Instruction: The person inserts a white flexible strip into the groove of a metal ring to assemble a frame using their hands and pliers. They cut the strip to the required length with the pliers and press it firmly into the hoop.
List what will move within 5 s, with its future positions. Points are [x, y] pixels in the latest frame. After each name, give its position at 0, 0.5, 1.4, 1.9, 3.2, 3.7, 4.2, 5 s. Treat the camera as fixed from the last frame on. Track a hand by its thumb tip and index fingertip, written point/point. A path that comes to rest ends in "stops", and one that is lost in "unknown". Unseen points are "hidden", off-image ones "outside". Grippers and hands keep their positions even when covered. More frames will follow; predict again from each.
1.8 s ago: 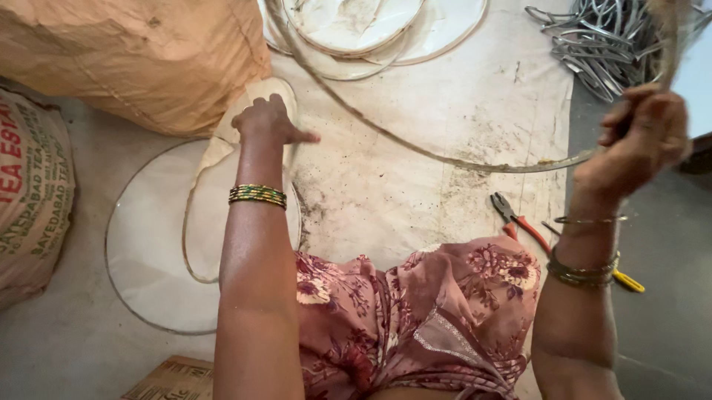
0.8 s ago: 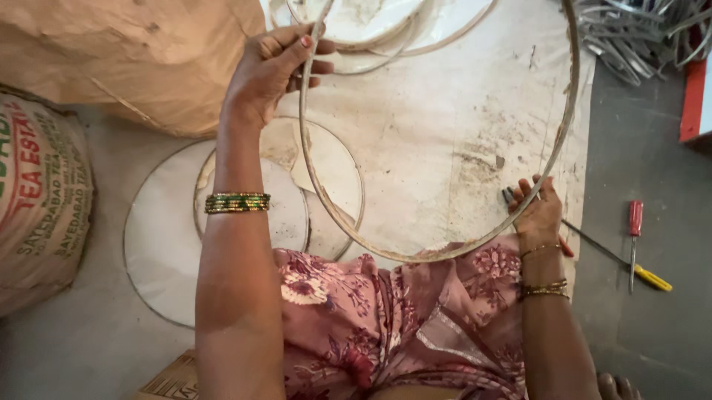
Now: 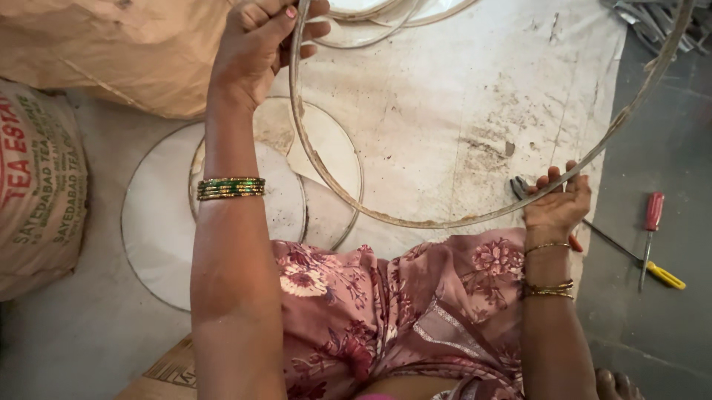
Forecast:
large metal hoop: [473, 78] [431, 83] [384, 82] [373, 94] hidden [345, 69] [357, 57] [374, 61]
red-handled pliers: [537, 208] [537, 208] [537, 208] [537, 208] [537, 208] [549, 194] [533, 203] [463, 194]
left hand: [296, 6]/[311, 0] outside [196, 3]/outside [186, 22]/[193, 15] unknown
right hand: [585, 177]/[570, 166] [573, 175]/[564, 146] [553, 166]/[561, 138] [553, 158]/[560, 133] [543, 219]/[553, 210] [541, 212]/[547, 209] [529, 215]/[515, 193] [466, 203]/[454, 184]

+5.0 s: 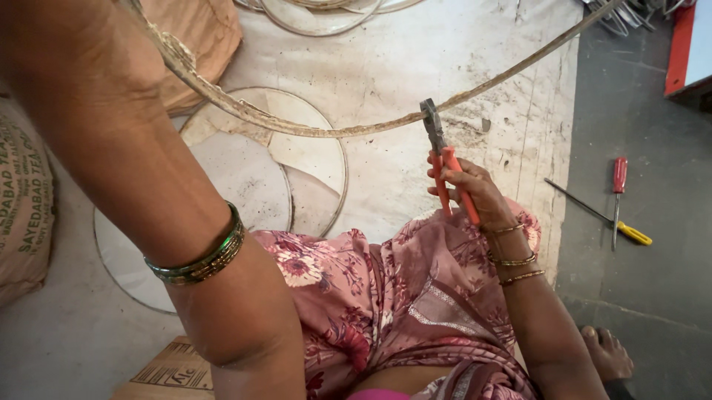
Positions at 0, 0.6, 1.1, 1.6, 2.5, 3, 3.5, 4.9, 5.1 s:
large metal hoop: [350, 28] [340, 40] [347, 37] [354, 39] [402, 37] [487, 25] [323, 8] outside [279, 0]
red-handled pliers: [443, 158] [428, 179] [430, 175] [426, 179] [415, 168] [425, 159] [479, 128] [397, 110] [396, 127]
left hand: outside outside/[87, 0] [71, 3]/[89, 5] outside unknown
right hand: [446, 171]/[434, 157] [415, 210]/[407, 182] [420, 204]/[416, 179] [428, 212]/[416, 172] [410, 184]/[416, 196] [412, 177]/[415, 188] [436, 205]/[442, 204] [390, 143]/[395, 156] [398, 172]/[404, 177]

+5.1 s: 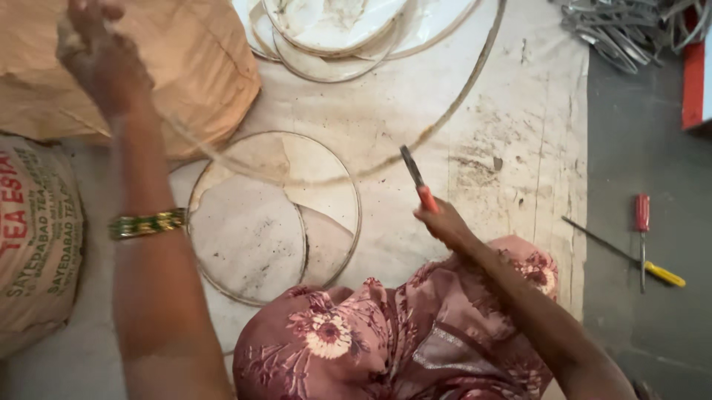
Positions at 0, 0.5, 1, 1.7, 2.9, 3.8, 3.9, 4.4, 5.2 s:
large metal hoop: [300, 56] [434, 153] [313, 68] [485, 70] [339, 98] [408, 56] [311, 51] [368, 128] [304, 42]
red-handled pliers: [423, 191] [432, 259] [458, 195] [407, 177] [437, 176] [405, 196] [416, 196] [381, 231] [430, 191]
left hand: [67, 27]/[73, 16] [324, 199]/[332, 199] [141, 109]/[154, 112] [328, 150]/[333, 135] [219, 155]/[228, 162] [279, 99]/[286, 82] [145, 61]/[140, 47] [325, 218]/[332, 222] [162, 81]/[183, 88]
right hand: [415, 211]/[421, 215] [418, 283]/[406, 237] [447, 213]/[449, 210] [400, 193]/[409, 203] [423, 204]/[427, 202] [400, 210]/[407, 221] [413, 217]/[424, 226] [369, 258]/[360, 232] [426, 209]/[434, 218]

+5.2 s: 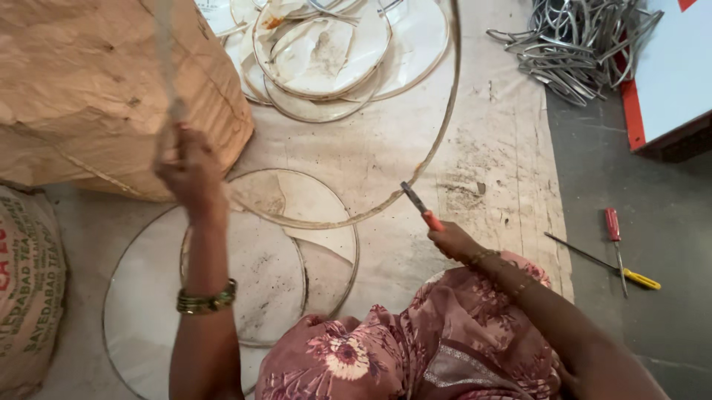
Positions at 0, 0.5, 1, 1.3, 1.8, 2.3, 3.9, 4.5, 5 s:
large metal hoop: [311, 83] [403, 104] [402, 100] [485, 109] [249, 126] [344, 158] [347, 168] [300, 41] [316, 52]
red-handled pliers: [428, 216] [407, 232] [399, 232] [401, 221] [411, 238] [375, 258] [355, 256] [435, 205] [424, 218]
left hand: [184, 122]/[202, 128] [313, 177]/[308, 147] [299, 181]/[296, 151] [362, 210]/[370, 186] [112, 193]/[120, 191] [299, 223]/[304, 224] [305, 240]/[314, 240] [188, 158]/[186, 145] [197, 133]/[201, 131]
right hand: [427, 233]/[435, 241] [406, 249]/[415, 256] [399, 250]/[411, 258] [398, 237]/[405, 246] [409, 258]/[420, 258] [375, 280]/[364, 251] [361, 282]/[350, 247] [434, 223]/[444, 230] [420, 236]/[432, 243]

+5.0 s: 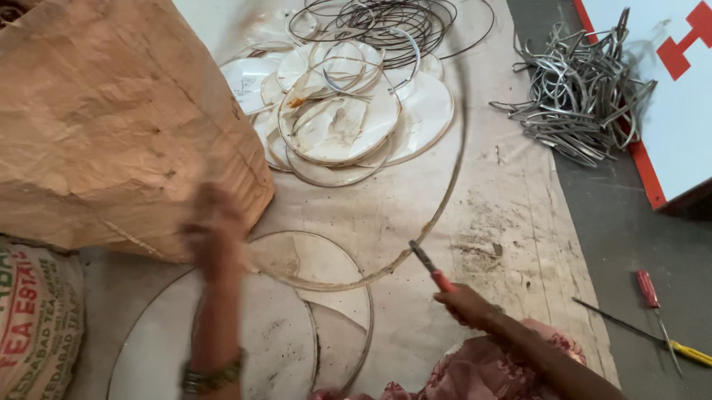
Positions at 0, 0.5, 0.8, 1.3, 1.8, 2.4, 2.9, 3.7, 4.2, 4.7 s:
large metal hoop: [334, 128] [390, 238] [377, 203] [440, 137] [307, 173] [400, 211] [310, 119] [310, 200] [388, 220] [365, 138]
red-handled pliers: [438, 277] [419, 316] [455, 320] [442, 268] [455, 290] [437, 333] [455, 280] [458, 310] [425, 334] [441, 272]
left hand: [227, 200]/[230, 197] [338, 307]/[339, 311] [279, 264]/[281, 278] [330, 262]/[330, 245] [180, 224]/[188, 236] [337, 273]/[338, 277] [178, 219]/[191, 220] [198, 270]/[215, 283] [333, 279]/[330, 287] [278, 231]/[266, 208]
right hand: [435, 295]/[448, 304] [412, 349]/[413, 311] [435, 329]/[432, 318] [440, 285]/[450, 295] [451, 315]/[464, 318] [423, 350]/[416, 326] [452, 297]/[461, 301] [453, 328]/[462, 322] [412, 345]/[406, 323] [441, 295]/[454, 306]

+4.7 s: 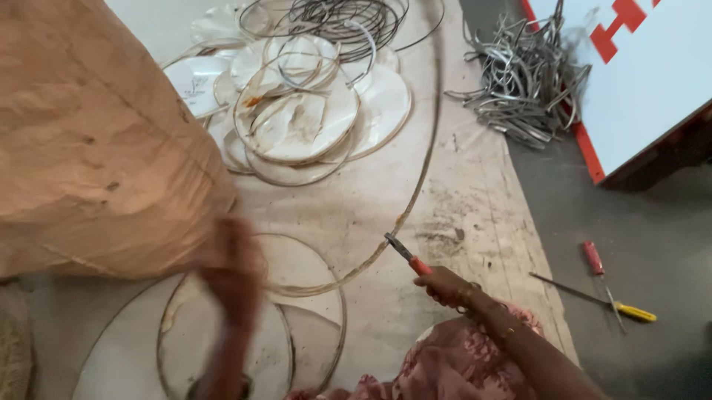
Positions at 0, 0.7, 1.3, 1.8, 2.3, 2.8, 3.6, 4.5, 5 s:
large metal hoop: [328, 133] [305, 205] [368, 215] [331, 139] [239, 165] [304, 314] [317, 340] [265, 308] [268, 311]
red-handled pliers: [415, 261] [444, 281] [455, 265] [415, 270] [477, 187] [447, 235] [457, 268] [367, 178] [356, 186]
left hand: [244, 237]/[229, 214] [176, 253]/[177, 260] [268, 284]/[278, 289] [220, 263]/[215, 240] [245, 310]/[255, 312] [328, 254]/[291, 209] [316, 304]/[278, 295] [268, 209]/[238, 234] [267, 204]/[237, 227]
right hand: [417, 284]/[430, 293] [442, 312]/[441, 306] [436, 297]/[434, 292] [416, 288]/[423, 290] [492, 216]/[494, 198] [520, 217]/[519, 188] [535, 285]/[465, 230] [428, 156]/[397, 135] [419, 184]/[387, 144]

